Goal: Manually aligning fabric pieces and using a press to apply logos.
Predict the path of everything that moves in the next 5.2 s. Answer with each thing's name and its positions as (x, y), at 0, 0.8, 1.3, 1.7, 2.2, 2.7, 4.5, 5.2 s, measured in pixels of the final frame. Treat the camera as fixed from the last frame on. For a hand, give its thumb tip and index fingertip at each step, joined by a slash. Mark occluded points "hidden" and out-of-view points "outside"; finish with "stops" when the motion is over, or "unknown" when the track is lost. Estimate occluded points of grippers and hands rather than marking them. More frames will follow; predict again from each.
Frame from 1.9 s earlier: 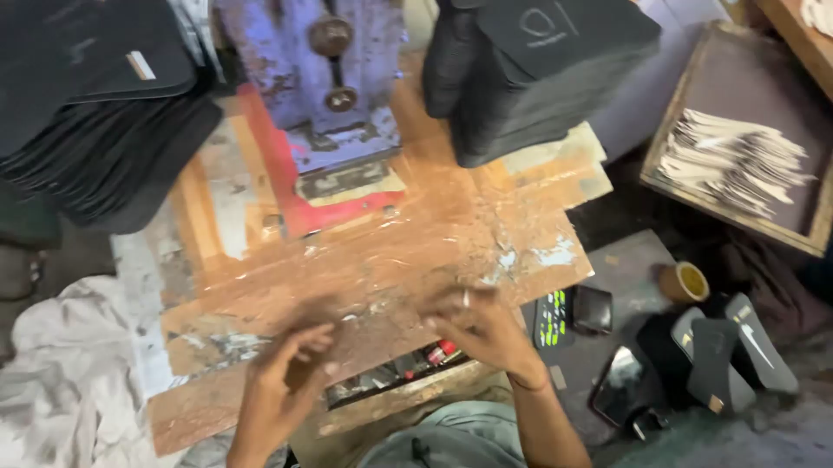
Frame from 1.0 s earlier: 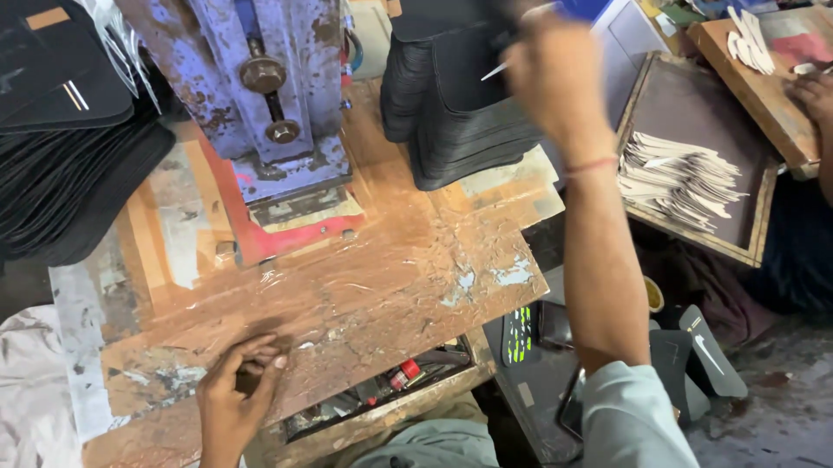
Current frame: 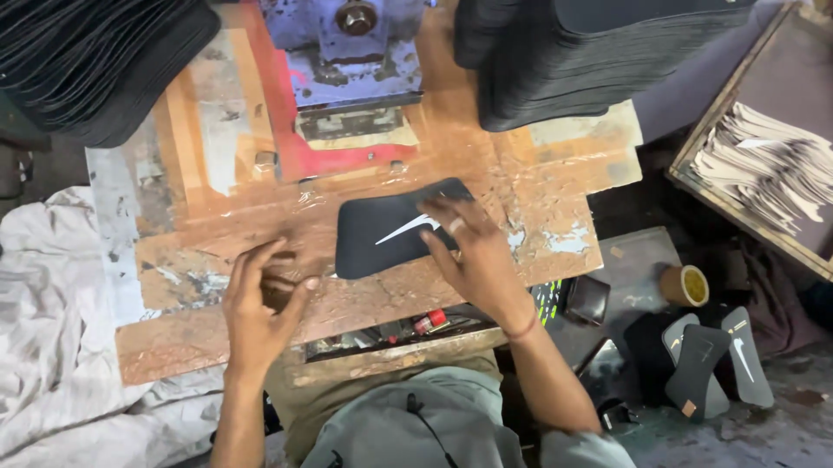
black logo fabric piece chalked 10: (401, 229) (352, 174) (351, 161) (342, 168) (308, 253) (361, 264) (550, 220) (550, 220)
small stack of black logo fabric pieces: (631, 20) (631, 20) (631, 20) (631, 20) (631, 20) (631, 20) (631, 20) (613, 11)
left hand: (311, 279)/(281, 239) (306, 217)/(294, 189) (289, 193)/(286, 174) (278, 191)/(272, 169) (233, 305)/(245, 282) (303, 328)/(318, 286) (205, 119)/(146, 39) (474, 164)/(453, 105)
right hand: (427, 232)/(423, 203) (433, 189)/(423, 169) (408, 206)/(400, 172) (405, 215)/(401, 187) (735, 54)/(780, 23) outside (662, 179)/(681, 136) outside/(729, 22)

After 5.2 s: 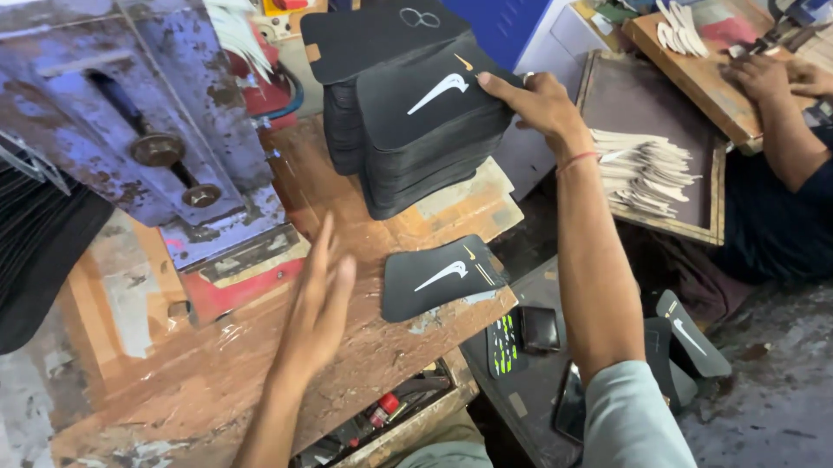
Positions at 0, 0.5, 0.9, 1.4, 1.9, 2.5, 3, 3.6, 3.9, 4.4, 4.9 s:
black logo fabric piece chalked 10: (442, 277) (442, 277) hidden hidden hidden (474, 266) outside (125, 6) stops
small stack of black logo fabric pieces: (436, 104) (449, 197) (457, 270) (456, 250) (452, 246) (442, 239) (439, 246) (441, 231) (453, 236) stops
stack of black fabric pieces chalked 8: (375, 55) (375, 55) (375, 55) (375, 55) (375, 55) (375, 55) (375, 55) (375, 55) (375, 55) (375, 55) (408, 79)
left hand: (347, 260)/(323, 214) (372, 241)/(371, 214) (400, 310)/(395, 279) (398, 282)/(388, 249) (408, 260)/(390, 244) (403, 253)/(387, 240) (416, 260)/(388, 237) (381, 261)/(353, 238) (370, 207)/(371, 204) (359, 197)/(355, 189) (347, 167)/(348, 170)
right hand: (488, 78)/(524, 89) (530, 196)/(546, 168) (499, 263)/(504, 246) (497, 241)/(505, 227) (493, 234)/(502, 204) (536, 249)/(528, 248) outside outside (489, 148)/(492, 110) (502, 128)/(502, 102) (485, 113)/(462, 122)

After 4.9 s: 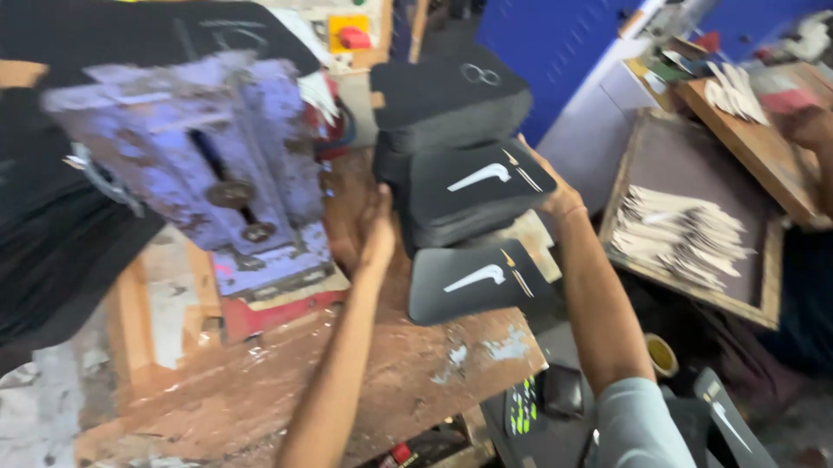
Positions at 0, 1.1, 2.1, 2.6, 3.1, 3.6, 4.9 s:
stack of black fabric pieces chalked 8: (449, 107) (427, 98) (482, 42) (783, 323) (601, 460) (556, 459) (554, 445)
left hand: (381, 186)/(382, 188) (382, 65)/(357, 65) outside (721, 236)/(693, 220) (585, 449)/(560, 403) (547, 454)/(535, 433) (425, 386)/(384, 337)
right hand: (523, 141)/(499, 149) (491, 127)/(474, 143) (555, 89)/(518, 83) (792, 332)/(770, 306) outside/(640, 450) outside/(597, 460) (546, 287)/(554, 254)

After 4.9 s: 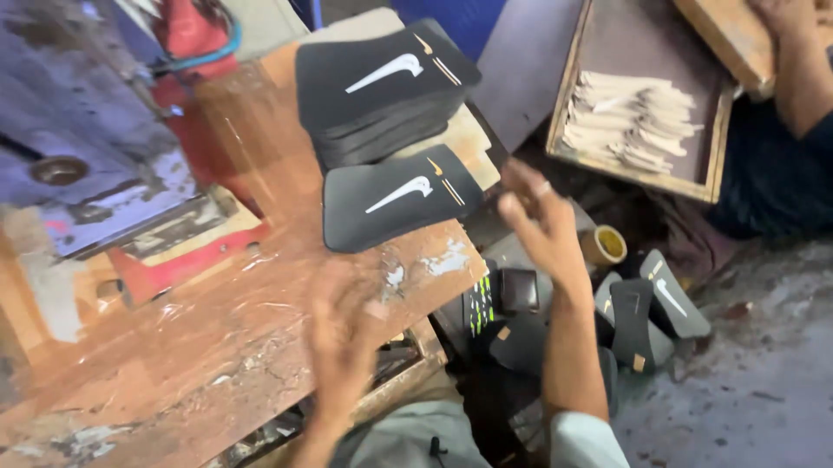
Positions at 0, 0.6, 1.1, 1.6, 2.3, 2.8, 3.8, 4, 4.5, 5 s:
small stack of black logo fabric pieces: (401, 198) (401, 198) (401, 198) (392, 202) (386, 163) (385, 148) stops
tall stack of black logo fabric pieces: (384, 91) (377, 72) (322, 27) (293, 49) stops
black fabric piece with white logo: hidden hidden hidden (382, 192) (362, 128) (214, 324) (191, 237) (188, 235) (196, 240) (191, 242)
left hand: (380, 311)/(338, 269) (304, 103)/(323, 98) (249, 66)/(260, 95) (384, 268)/(361, 246) (353, 303)/(353, 277) (30, 341)/outside (100, 283)/(105, 262) (118, 290)/(98, 253) (143, 294)/(113, 251) (144, 292)/(78, 235)
right hand: (504, 201)/(512, 166) (458, 42)/(435, 78) (417, 23)/(414, 48) (399, 240)/(392, 202) (373, 148)/(379, 149) (211, 418)/(193, 356) (163, 346)/(148, 296) (169, 347)/(154, 295) (269, 252)/(270, 232) (270, 240)/(270, 229)

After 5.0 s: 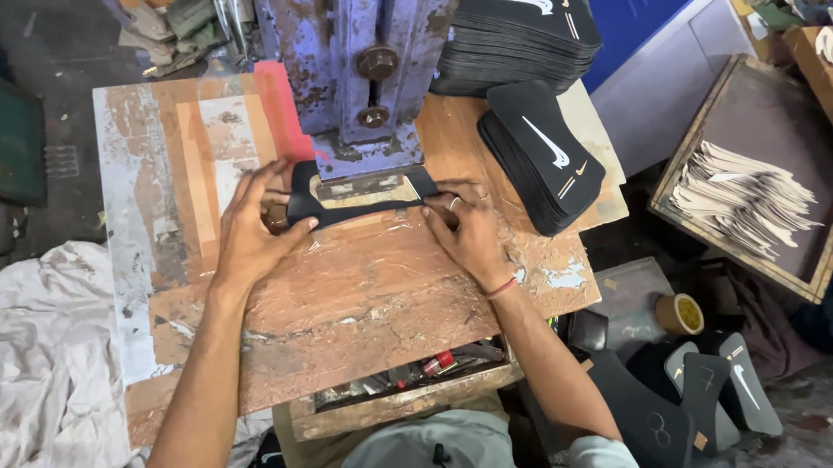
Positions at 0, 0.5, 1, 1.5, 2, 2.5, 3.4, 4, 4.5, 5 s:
small grey metal guide block: hidden hidden hidden hidden hidden hidden (239, 202) (239, 202) (242, 200) (282, 207)
left hand: (315, 225)/(286, 159) (307, 220)/(297, 176) (308, 229)/(305, 202) (306, 230)/(302, 207) (305, 231)/(301, 207) (305, 226)/(302, 201) (254, 198)/(252, 185) (246, 200)/(252, 192) (259, 197)/(254, 180) (256, 242)/(256, 237)

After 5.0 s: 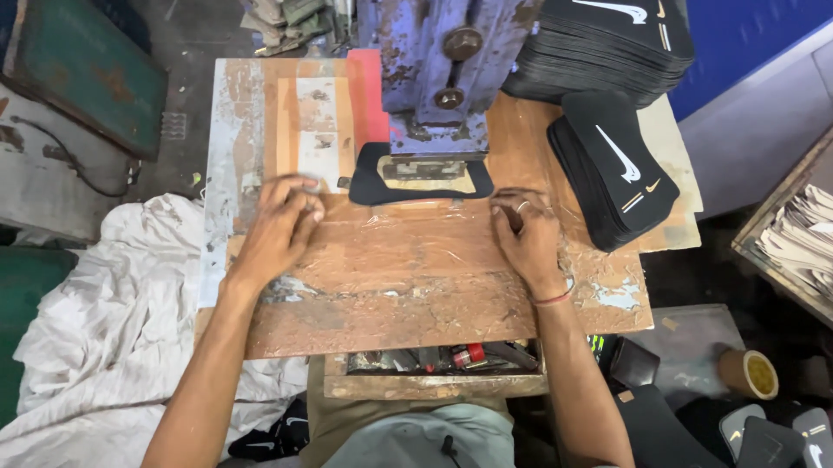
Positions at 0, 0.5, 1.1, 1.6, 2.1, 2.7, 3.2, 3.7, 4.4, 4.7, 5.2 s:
strip of brown tape: (316, 199) (340, 219) (372, 52) (376, 64) stops
small grey metal guide block: (344, 182) (344, 182) (339, 184) (335, 186) (347, 183) (342, 189) (336, 186) (343, 191) (347, 193) (344, 191) (354, 202)
left hand: (315, 215)/(316, 210) (334, 228)/(308, 205) (377, 100)/(305, 52) (334, 196)/(338, 177) (342, 198)/(342, 176) (343, 197)/(337, 183) (338, 197)/(335, 177) (345, 200)/(335, 186) (348, 193)/(334, 185) (338, 195)/(345, 178) (332, 183)/(345, 176)
right hand: (497, 209)/(493, 202) (499, 208)/(497, 202) (497, 208)/(495, 201) (492, 206)/(491, 198) (503, 208)/(501, 199) (498, 210)/(496, 203) (451, 232)/(447, 223) (361, 216)/(370, 192) (365, 205)/(368, 202) stops

